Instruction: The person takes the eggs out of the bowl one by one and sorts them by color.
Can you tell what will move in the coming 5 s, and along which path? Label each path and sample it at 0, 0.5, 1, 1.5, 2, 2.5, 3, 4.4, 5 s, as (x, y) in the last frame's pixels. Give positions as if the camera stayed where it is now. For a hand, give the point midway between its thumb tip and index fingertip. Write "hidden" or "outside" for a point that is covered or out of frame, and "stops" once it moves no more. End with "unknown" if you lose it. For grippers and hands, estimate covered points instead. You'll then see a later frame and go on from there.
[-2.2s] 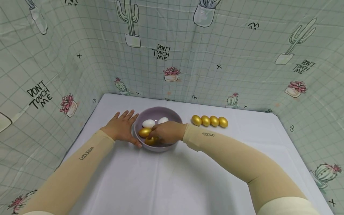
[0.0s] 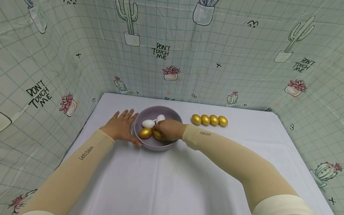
gold egg: (158, 134) (159, 133) (182, 122) (216, 119) (233, 118) (235, 118) (232, 121) stops
right hand: (158, 134) (161, 132) (182, 123) (215, 120) (232, 119) (234, 118) (231, 121) (226, 115) (191, 116)

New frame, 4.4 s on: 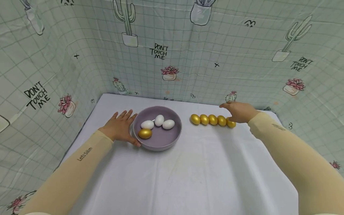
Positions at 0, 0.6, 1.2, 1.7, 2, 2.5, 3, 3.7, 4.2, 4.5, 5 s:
gold egg: (145, 134) (145, 134) (145, 134) (145, 135) (148, 138) (148, 139) (151, 139) (184, 128) (209, 127) (222, 123) (235, 119)
right hand: (224, 114) (190, 116) (151, 132) (148, 135) (149, 137) (148, 138) (151, 136) (184, 129) (208, 128) (222, 124) (234, 120)

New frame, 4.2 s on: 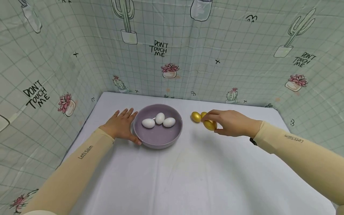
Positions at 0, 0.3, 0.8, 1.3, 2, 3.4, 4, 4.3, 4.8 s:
gold egg: (210, 124) (224, 120) (236, 116) (240, 116) (241, 116) (240, 121) stops
right hand: (209, 126) (223, 122) (235, 118) (239, 117) (240, 117) (237, 119) (242, 116) (232, 110) (199, 113)

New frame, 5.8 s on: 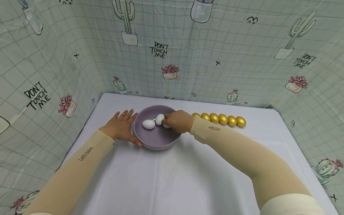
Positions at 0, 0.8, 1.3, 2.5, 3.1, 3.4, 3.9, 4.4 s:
white egg: (167, 125) (166, 130) (165, 130) (186, 120) (203, 123) (208, 125) (210, 127) (204, 129)
right hand: (171, 125) (166, 129) (165, 129) (187, 122) (202, 126) (207, 127) (209, 129) (202, 131)

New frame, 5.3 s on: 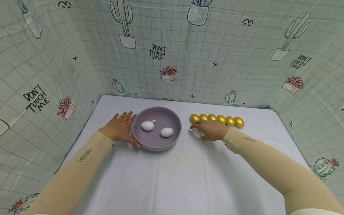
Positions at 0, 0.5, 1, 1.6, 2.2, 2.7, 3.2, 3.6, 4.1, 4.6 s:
right hand: (197, 134) (199, 126) (187, 119) (169, 129) (165, 129) (165, 129) (163, 131) (162, 133) (164, 131) (167, 127)

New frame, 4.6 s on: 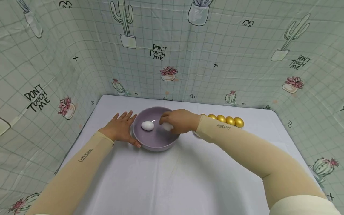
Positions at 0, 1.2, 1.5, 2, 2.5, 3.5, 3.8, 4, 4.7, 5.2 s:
white egg: (168, 126) (213, 128) (212, 130) (211, 132) (210, 133) (210, 134) (210, 134) (210, 134) hidden hidden
right hand: (168, 127) (212, 129) (212, 130) (211, 132) (211, 133) (203, 123) (188, 122) (178, 122) (155, 125) (151, 128)

